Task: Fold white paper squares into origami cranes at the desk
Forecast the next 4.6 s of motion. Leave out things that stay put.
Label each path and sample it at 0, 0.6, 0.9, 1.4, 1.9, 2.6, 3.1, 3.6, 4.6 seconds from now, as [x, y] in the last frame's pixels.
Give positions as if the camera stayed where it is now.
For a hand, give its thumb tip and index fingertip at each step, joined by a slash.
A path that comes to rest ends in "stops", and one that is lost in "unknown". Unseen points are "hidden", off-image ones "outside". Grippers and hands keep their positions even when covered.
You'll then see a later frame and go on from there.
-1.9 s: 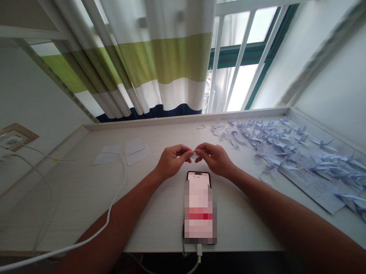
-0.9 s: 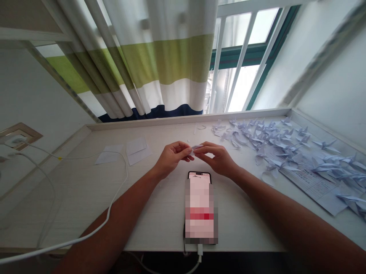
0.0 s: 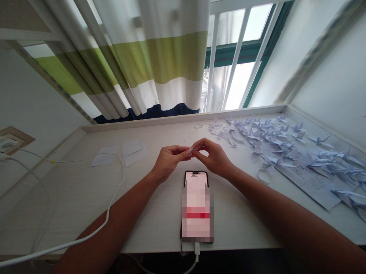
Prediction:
right hand: [191, 151]/[194, 150] [189, 149]/[190, 149] [190, 146]/[191, 151] [192, 145]/[191, 151] [192, 145]/[190, 151] [191, 147]/[190, 151] [194, 144]/[193, 152] [199, 140]/[193, 147] [191, 147]/[189, 147]

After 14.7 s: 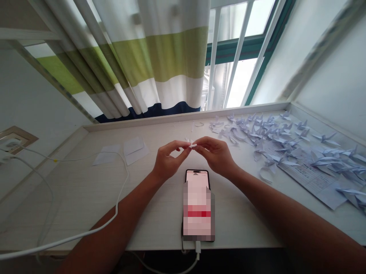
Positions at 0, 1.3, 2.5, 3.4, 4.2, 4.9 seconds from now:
folded white origami paper: [191, 145] [192, 142] [191, 142] [190, 143] [192, 145] [184, 138]
left hand: [191, 151]/[193, 146] [193, 146]/[189, 141] [192, 146]/[191, 143] [192, 144]/[189, 139] [197, 146]/[196, 149] [185, 140]/[190, 142]
right hand: [192, 147]/[192, 146] [193, 146]/[194, 141] [191, 145]/[194, 144] [193, 144]/[193, 143] [196, 143]/[192, 144] [191, 154]/[183, 152]

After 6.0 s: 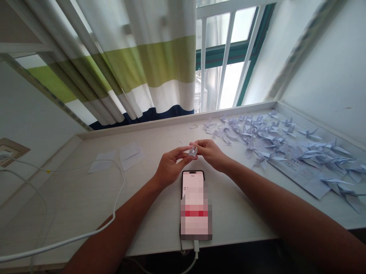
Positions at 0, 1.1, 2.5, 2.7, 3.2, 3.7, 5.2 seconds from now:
folded white origami paper: [193, 151] [184, 145] [187, 157] [187, 160] [186, 164] [188, 163] [188, 157]
left hand: [196, 159]/[193, 146] [187, 148]/[183, 142] [189, 160]/[192, 148] [189, 159]/[192, 149] [188, 160]/[194, 150] [190, 159]/[190, 144] [190, 157]/[190, 147]
right hand: [189, 142]/[192, 152] [188, 146]/[191, 152] [187, 155]/[187, 150] [188, 157]/[188, 155] [190, 162]/[191, 161] [191, 157]/[194, 159] [189, 157]/[188, 155]

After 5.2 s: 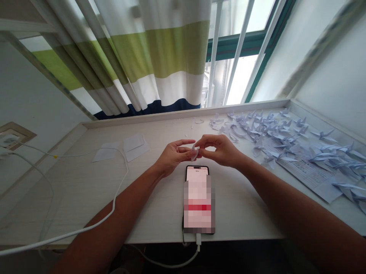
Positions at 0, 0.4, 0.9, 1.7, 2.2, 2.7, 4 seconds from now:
right hand: [196, 151]/[195, 149] [196, 150]/[198, 151] [197, 148]/[198, 150] [192, 153]/[193, 150] [191, 148]/[193, 151] [193, 144]/[192, 148] [194, 141]/[194, 147]

